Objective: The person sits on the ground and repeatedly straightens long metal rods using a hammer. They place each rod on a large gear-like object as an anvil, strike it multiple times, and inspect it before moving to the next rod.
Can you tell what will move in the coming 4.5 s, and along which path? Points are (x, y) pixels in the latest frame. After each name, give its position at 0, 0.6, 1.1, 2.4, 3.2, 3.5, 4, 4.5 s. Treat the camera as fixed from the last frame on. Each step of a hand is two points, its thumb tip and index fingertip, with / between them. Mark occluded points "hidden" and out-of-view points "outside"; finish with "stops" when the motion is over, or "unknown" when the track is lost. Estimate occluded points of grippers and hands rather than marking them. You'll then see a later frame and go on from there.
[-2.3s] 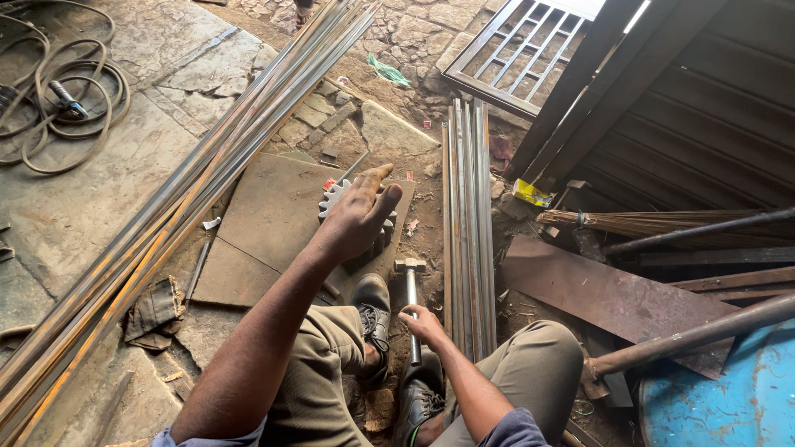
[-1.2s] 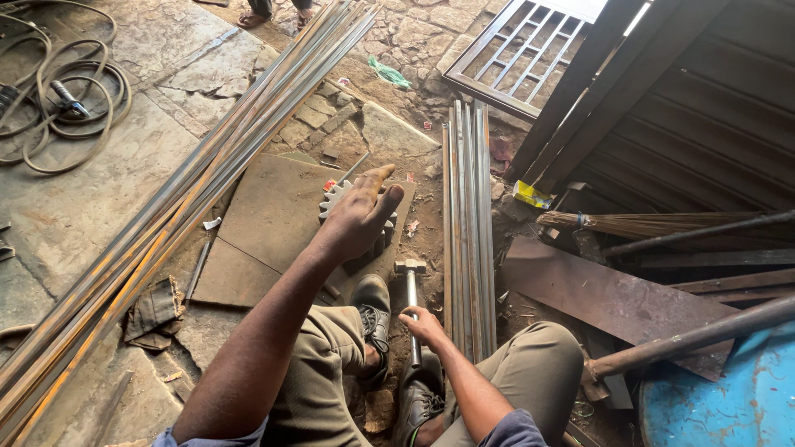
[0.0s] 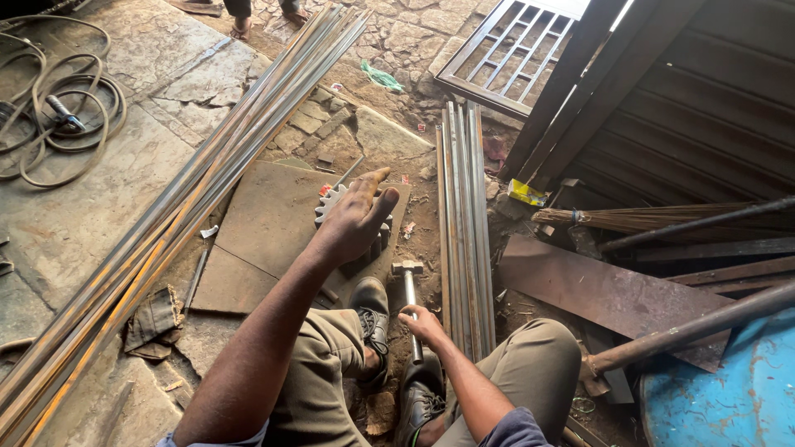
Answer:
small hammer with metal handle: (410, 297) (411, 297) (408, 301) (399, 298) (436, 322) (429, 316) (431, 314) (423, 307)
long rusty metal rod: (159, 246) (159, 246) (159, 246) (159, 246) (159, 246) (85, 381) (135, 342) (158, 297)
left hand: (394, 193)/(379, 169) (386, 179)/(376, 157) (357, 233)/(361, 234) (259, 305)/(237, 294) (161, 337)/(102, 329) (167, 347)/(103, 344) (149, 348)/(104, 341) (146, 338)/(128, 335)
right hand: (400, 317)/(402, 314) (402, 317)/(403, 314) (402, 321)/(400, 322) (458, 341)/(453, 334) (474, 315)/(464, 332) (461, 304)/(458, 322) (469, 300)/(459, 318) (456, 305)/(447, 314)

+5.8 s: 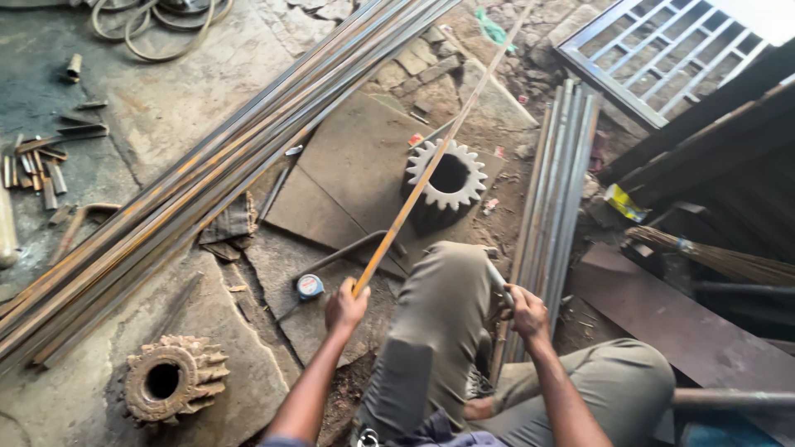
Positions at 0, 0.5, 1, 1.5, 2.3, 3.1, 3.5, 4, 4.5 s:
small hammer with metal handle: (497, 277) (495, 282) (498, 284) (496, 284) (495, 285) (504, 295) (504, 296) (503, 301) (497, 292)
long rusty metal rod: (434, 161) (449, 166) (429, 185) (478, 155) (493, 146) (694, 107) (688, 108) (530, 129) (431, 209)
left hand: (368, 289)/(357, 287) (335, 285)/(320, 267) (260, 379)/(251, 379) (387, 267)/(378, 271) (390, 255)/(390, 272) (667, 152)/(696, 170) (667, 148)/(693, 162) (457, 208)/(456, 221) (329, 381)/(326, 378)
right hand: (517, 289)/(505, 285) (514, 301)/(506, 293) (521, 299)/(510, 294) (515, 303)/(506, 297) (511, 305)/(504, 297) (519, 305)/(510, 297) (518, 305)/(509, 297) (512, 305)/(505, 298) (503, 303)/(500, 296)

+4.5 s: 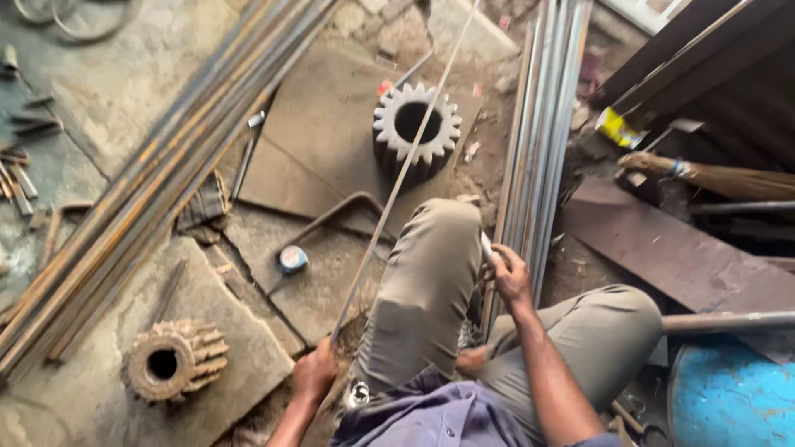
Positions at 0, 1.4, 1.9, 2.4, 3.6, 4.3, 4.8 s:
small hammer with metal handle: (487, 246) (486, 189) (471, 146) (463, 159) (482, 166) (457, 143) (469, 113)
long rusty metal rod: (404, 171) (437, 122) (430, 138) (422, 147) (404, 182) (372, 232) (374, 235)
left hand: (330, 350)/(328, 347) (407, 189)/(401, 193) (403, 195)/(398, 200) (390, 223)/(384, 228) (355, 298)/(345, 309) (319, 343)/(311, 355) (297, 397)/(287, 409)
right hand: (494, 257)/(491, 249) (494, 241)/(486, 254) (484, 186)/(481, 195) (477, 206)/(479, 206) (487, 222)/(482, 229) (467, 196)/(461, 205) (474, 180)/(463, 190)

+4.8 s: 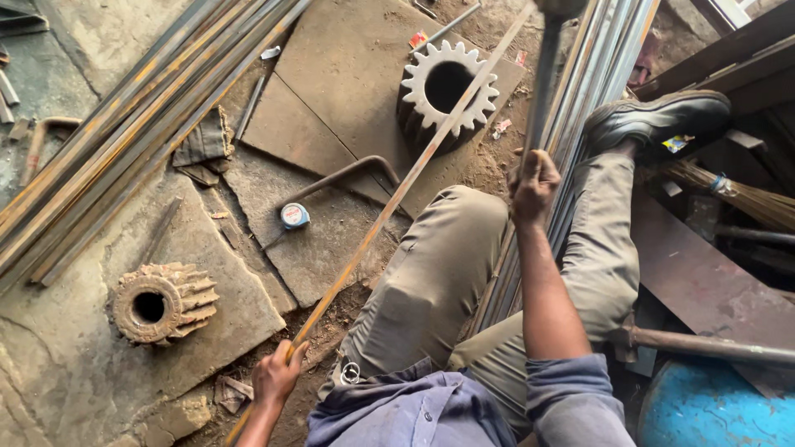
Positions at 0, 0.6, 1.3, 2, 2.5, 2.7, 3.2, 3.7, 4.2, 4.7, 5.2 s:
small hammer with metal handle: (544, 81) (496, 168) (491, 182) (496, 160) (487, 177) (488, 176) (490, 189) (497, 207) (494, 182) (501, 202) (578, 140)
long rusty metal rod: (400, 195) (461, 105) (492, 73) (697, 92) outside outside (508, 73) (439, 131) (443, 126) (458, 99) (398, 180)
left hand: (304, 346)/(293, 355) (398, 223)/(389, 212) (397, 217)/(397, 228) (625, 175)/(653, 196) outside outside (422, 198)/(413, 207) (305, 331)/(280, 312) (427, 158)/(411, 154) (392, 177)/(392, 193) (340, 262)/(332, 261)
right hand: (531, 159)/(514, 167) (500, 227)/(495, 224) (504, 244)/(495, 258) (501, 242)/(497, 260) (489, 251)/(497, 241) (492, 251)/(497, 246) (497, 250)/(497, 252) (498, 248)/(499, 257) (500, 247)/(502, 257) (502, 242)/(496, 261) (561, 210)/(539, 224)

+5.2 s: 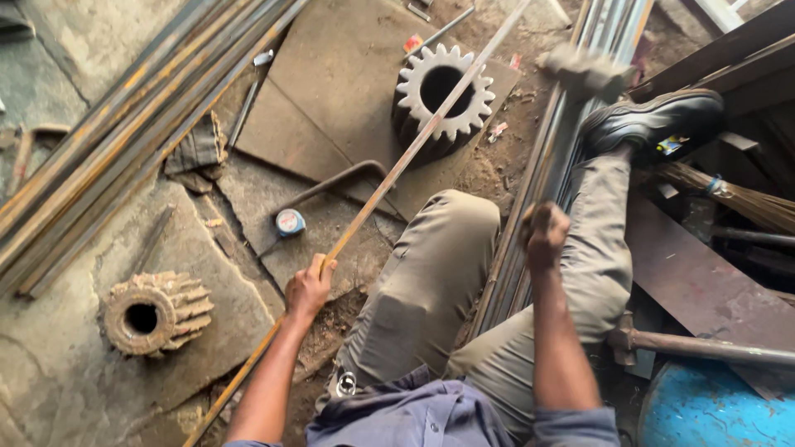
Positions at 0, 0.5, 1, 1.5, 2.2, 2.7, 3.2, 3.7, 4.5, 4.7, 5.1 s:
small hammer with metal handle: (563, 139) (491, 128) (487, 139) (479, 177) (485, 193) (490, 199) (485, 211) (487, 189) (487, 187) (490, 182) (491, 174)
long rusty metal rod: (389, 181) (391, 199) (394, 200) (446, 102) (492, 72) (497, 75) (478, 84) (488, 97) outside outside (709, 132)
left hand: (332, 263)/(324, 263) (307, 314)/(301, 308) (275, 362)/(269, 355) (395, 197)/(394, 162) (406, 209)/(398, 195) (405, 223)/(395, 202) (393, 205)/(398, 208) (418, 195)/(416, 213) outside outside (675, 111)/(724, 134)
right hand: (548, 209)/(528, 223) (502, 175)/(494, 202) (505, 182)/(497, 200) (485, 250)/(480, 260) (481, 248)/(472, 261) (476, 254)/(471, 266) (474, 250)/(467, 262) (472, 250)/(469, 260) (475, 251)/(472, 267) (476, 244)/(477, 250) (476, 253)/(476, 254)

